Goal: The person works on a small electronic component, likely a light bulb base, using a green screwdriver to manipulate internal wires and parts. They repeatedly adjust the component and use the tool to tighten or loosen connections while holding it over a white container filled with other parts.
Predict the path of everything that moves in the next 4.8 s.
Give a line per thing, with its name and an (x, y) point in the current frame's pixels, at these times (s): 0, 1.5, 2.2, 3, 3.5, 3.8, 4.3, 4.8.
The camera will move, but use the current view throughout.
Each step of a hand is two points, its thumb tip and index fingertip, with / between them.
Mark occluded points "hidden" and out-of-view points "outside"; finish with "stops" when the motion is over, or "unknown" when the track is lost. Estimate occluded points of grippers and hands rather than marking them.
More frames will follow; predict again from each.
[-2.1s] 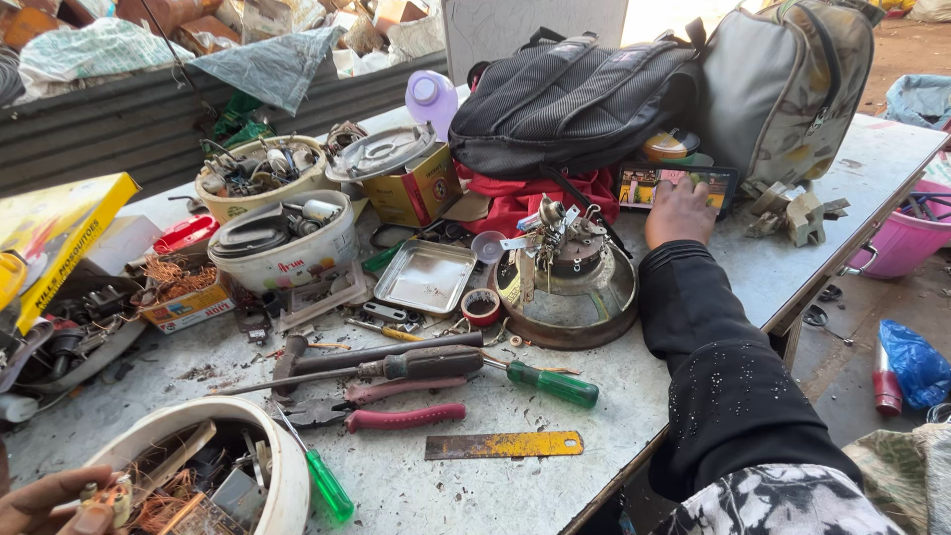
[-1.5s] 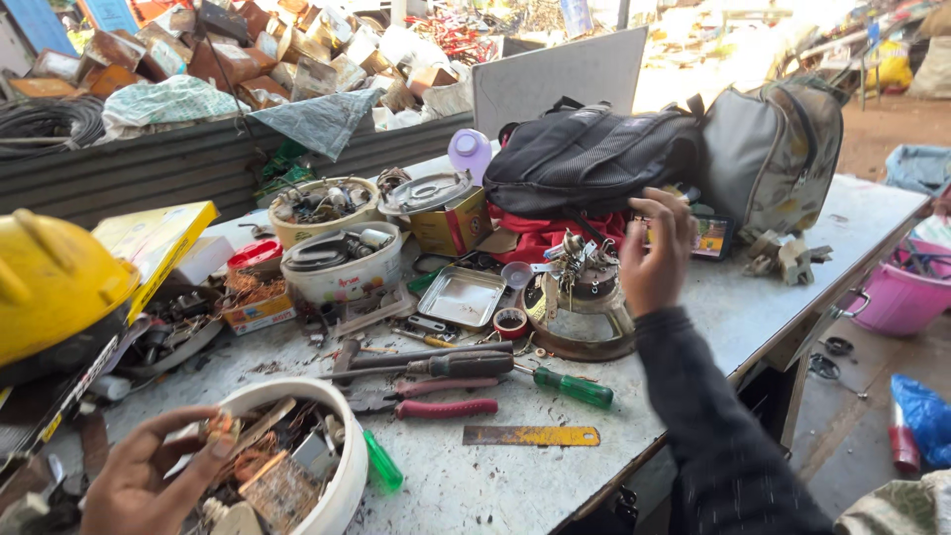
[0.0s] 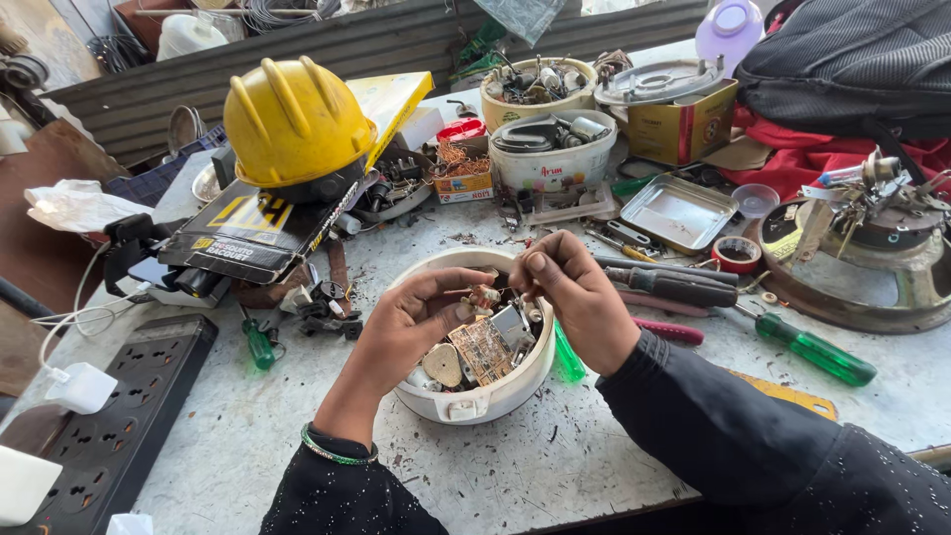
small copper-wound electronic component: (483, 296) (479, 283) (466, 283) (466, 289) (473, 301) (473, 307) (476, 316) (455, 305)
left hand: (470, 312)/(484, 280) (473, 292)/(475, 269) (453, 281)/(452, 272) (457, 314)/(445, 284) (465, 326)/(457, 297) (471, 331)/(464, 297) (459, 333)/(462, 298) (429, 306)/(432, 279)
right hand: (538, 254)/(529, 261) (538, 264)/(531, 265) (515, 291)/(513, 295) (499, 322)/(492, 300) (492, 323)/(486, 298) (492, 319)/(487, 304) (516, 272)/(512, 267) (483, 340)/(462, 274)

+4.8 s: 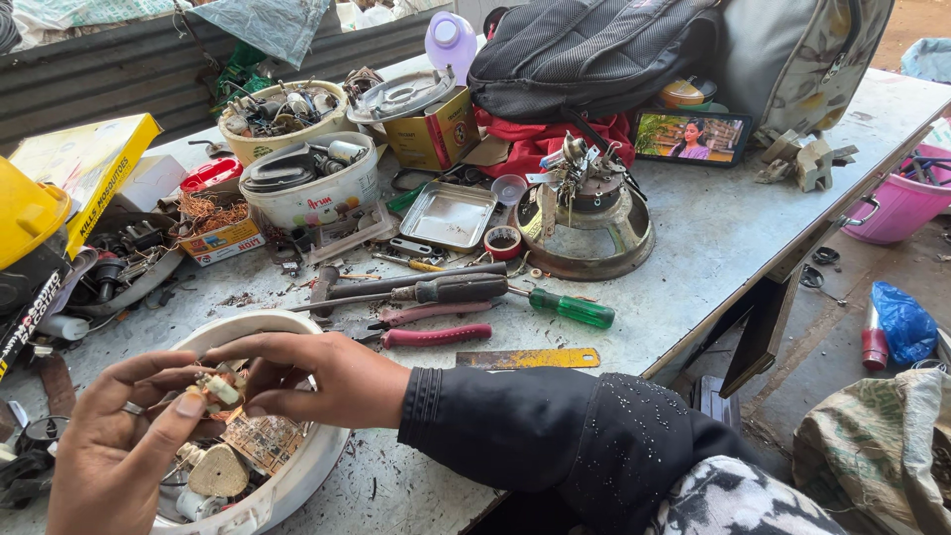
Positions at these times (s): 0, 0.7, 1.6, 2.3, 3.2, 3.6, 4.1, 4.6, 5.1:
small copper-wound electronic component: (218, 386) (223, 373) (227, 379) (241, 377) (236, 365) (239, 368) (244, 360) (253, 373) (218, 356)
left hand: (187, 399)/(188, 363) (215, 400)/(205, 368) (231, 400)/(223, 370) (243, 402)/(223, 367) (244, 382)/(220, 359) (249, 385)/(222, 360) (248, 389)/(235, 362) (237, 405)/(231, 362) (232, 384)/(195, 361)
right hand: (258, 418)/(210, 352) (258, 400)/(240, 391) (250, 410)/(244, 390) (262, 389)/(264, 370) (276, 358)/(270, 343) (283, 358)/(270, 353) (288, 337)/(272, 338) (300, 318)/(288, 327) (279, 356)/(256, 356)

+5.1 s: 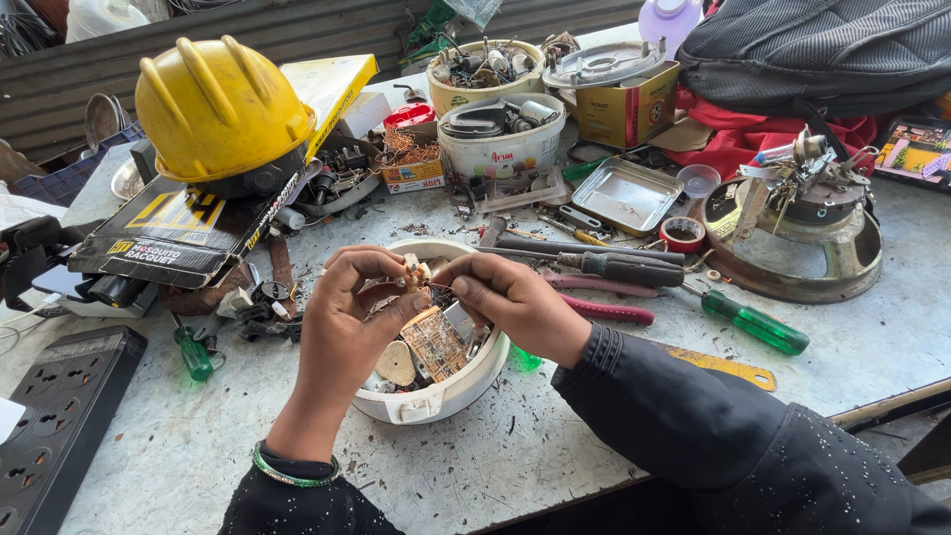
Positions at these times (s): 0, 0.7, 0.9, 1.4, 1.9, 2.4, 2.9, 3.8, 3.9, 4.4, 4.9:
small copper-wound electronic component: (415, 273) (424, 280) (422, 281) (427, 288) (433, 301) (440, 298) (428, 286) (439, 286) (438, 286) (436, 295) (438, 294)
left hand: (425, 300)/(401, 272) (430, 299)/(414, 275) (433, 300)/(414, 276) (443, 308)/(424, 278) (451, 320)/(434, 287) (451, 319)/(433, 285) (441, 308)/(418, 280) (443, 313)/(430, 285) stops
right hand: (458, 287)/(438, 282) (456, 288)/(449, 284) (463, 276)/(456, 277) (458, 283)/(452, 267) (456, 305)/(450, 289) (466, 301)/(461, 286) (455, 309)/(449, 287) (477, 283)/(478, 279) (473, 277)/(476, 275) (456, 300)/(455, 285) (472, 270)/(445, 250)

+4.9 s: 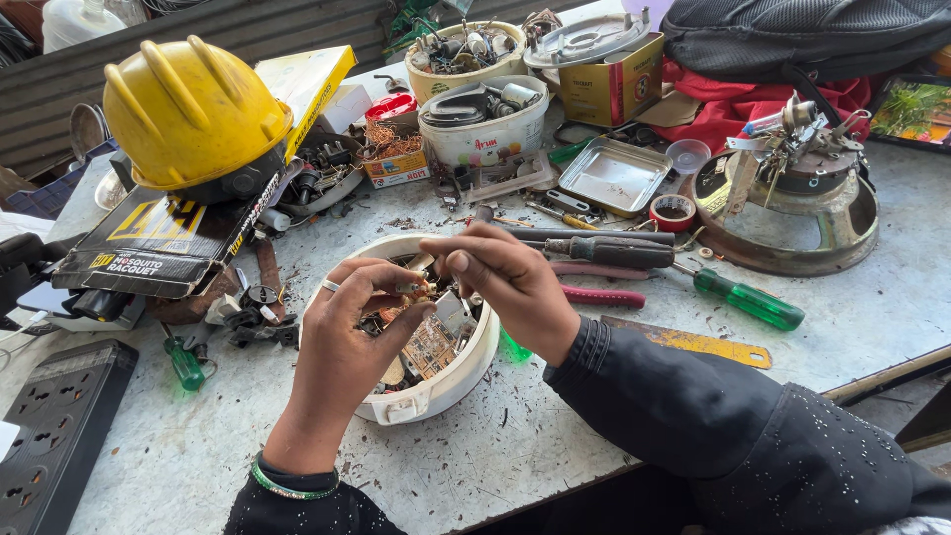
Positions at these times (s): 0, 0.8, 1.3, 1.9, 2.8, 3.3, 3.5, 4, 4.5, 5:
small copper-wound electronic component: (419, 288) (409, 287) (341, 259) (377, 260) (370, 271) (362, 270) (365, 260) (325, 241) (365, 257) (352, 261)
left hand: (431, 308)/(414, 277) (392, 308)/(387, 273) (356, 272)/(338, 256) (384, 278)/(374, 250) (371, 288)/(362, 255) (368, 283)/(361, 255) (361, 269)/(345, 249) (323, 260)/(314, 237) (370, 281)/(351, 248) (362, 281)/(349, 239)
right hand: (451, 261)/(423, 242) (456, 256)/(441, 261) (435, 299)/(429, 301) (463, 268)/(448, 258) (410, 262)/(393, 274) (385, 289)/(376, 285) (418, 255)/(402, 251) (377, 375)/(381, 350) (404, 274)/(403, 259) (386, 334)/(378, 321)

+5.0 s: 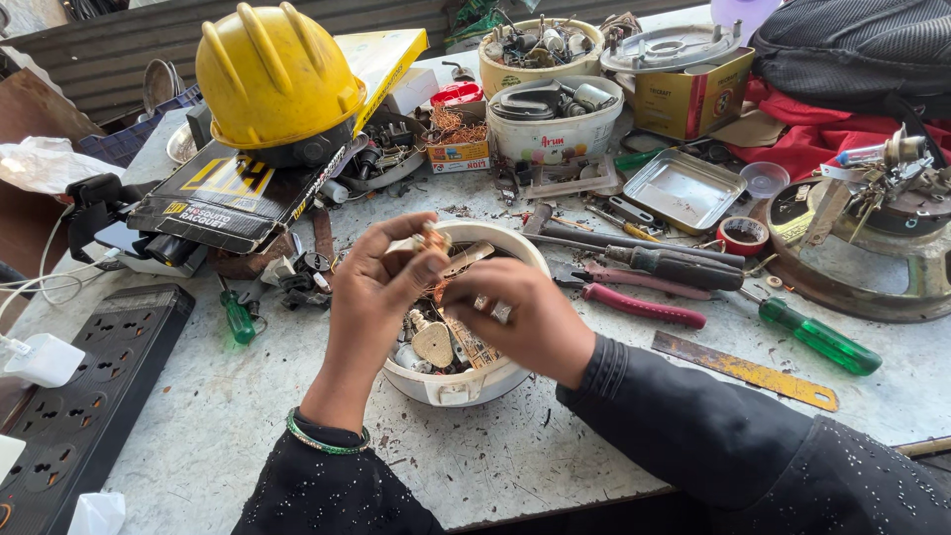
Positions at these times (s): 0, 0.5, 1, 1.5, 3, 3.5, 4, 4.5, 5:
small copper-wound electronic component: (431, 241) (390, 217) (411, 223) (426, 234) (414, 230) (423, 235) stops
small green-handled screwdriver: (564, 325) (564, 325) (564, 325) (558, 336) (516, 242) (509, 250) (526, 235) (545, 232) (539, 239)
left hand: (439, 262)/(428, 219) (397, 231)/(389, 204) (419, 248)/(404, 203) (446, 261)/(428, 211) (427, 256)/(407, 212) (435, 265)/(419, 215) (437, 261)/(414, 214) (441, 260)/(425, 221) (441, 257)/(420, 220)
right hand: (454, 317)/(448, 303) (497, 292)/(472, 291) (557, 306)/(572, 307) (550, 327)/(543, 298) (528, 258)/(505, 231) (521, 267)/(498, 240) (539, 246)/(519, 221) (532, 256)/(514, 225) (529, 265)/(509, 239)

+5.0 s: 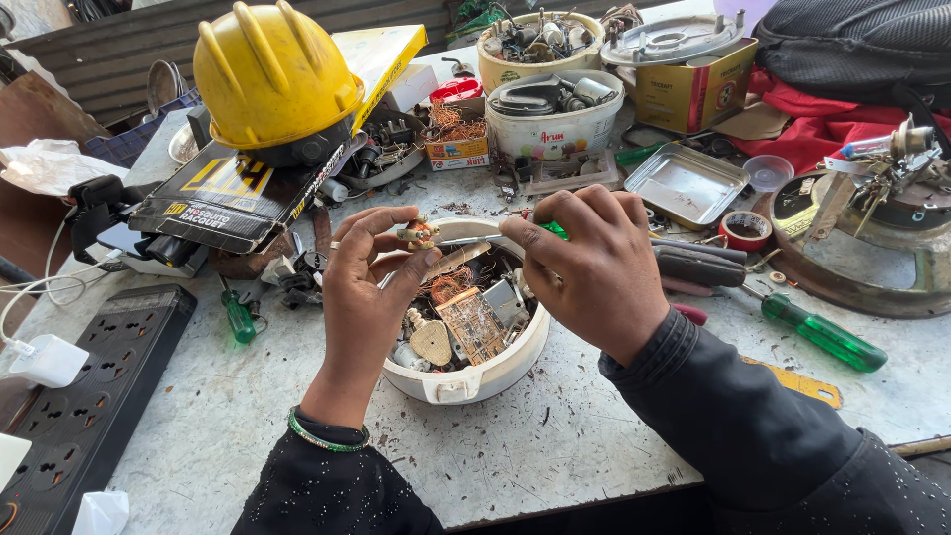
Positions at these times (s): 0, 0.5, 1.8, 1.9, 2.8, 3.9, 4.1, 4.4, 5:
small green-handled screwdriver: (532, 233) (521, 234) (522, 237) (522, 238) (509, 257) (519, 246) (505, 262) (501, 266) (520, 239)
left hand: (437, 254)/(415, 217) (435, 258)/(414, 215) (426, 258)/(407, 211) (427, 261)/(407, 213) (414, 259)/(410, 216) (411, 262)/(408, 221) (403, 262)/(413, 227) (394, 253)/(413, 227) (406, 246)/(403, 214)
right hand: (526, 261)/(505, 234) (529, 245)/(510, 226) (530, 252)/(512, 230) (529, 251)/(511, 228) (511, 276)/(496, 256) (521, 265)/(508, 235) (507, 283)/(495, 257) (503, 285)/(489, 261) (521, 255)/(510, 227)

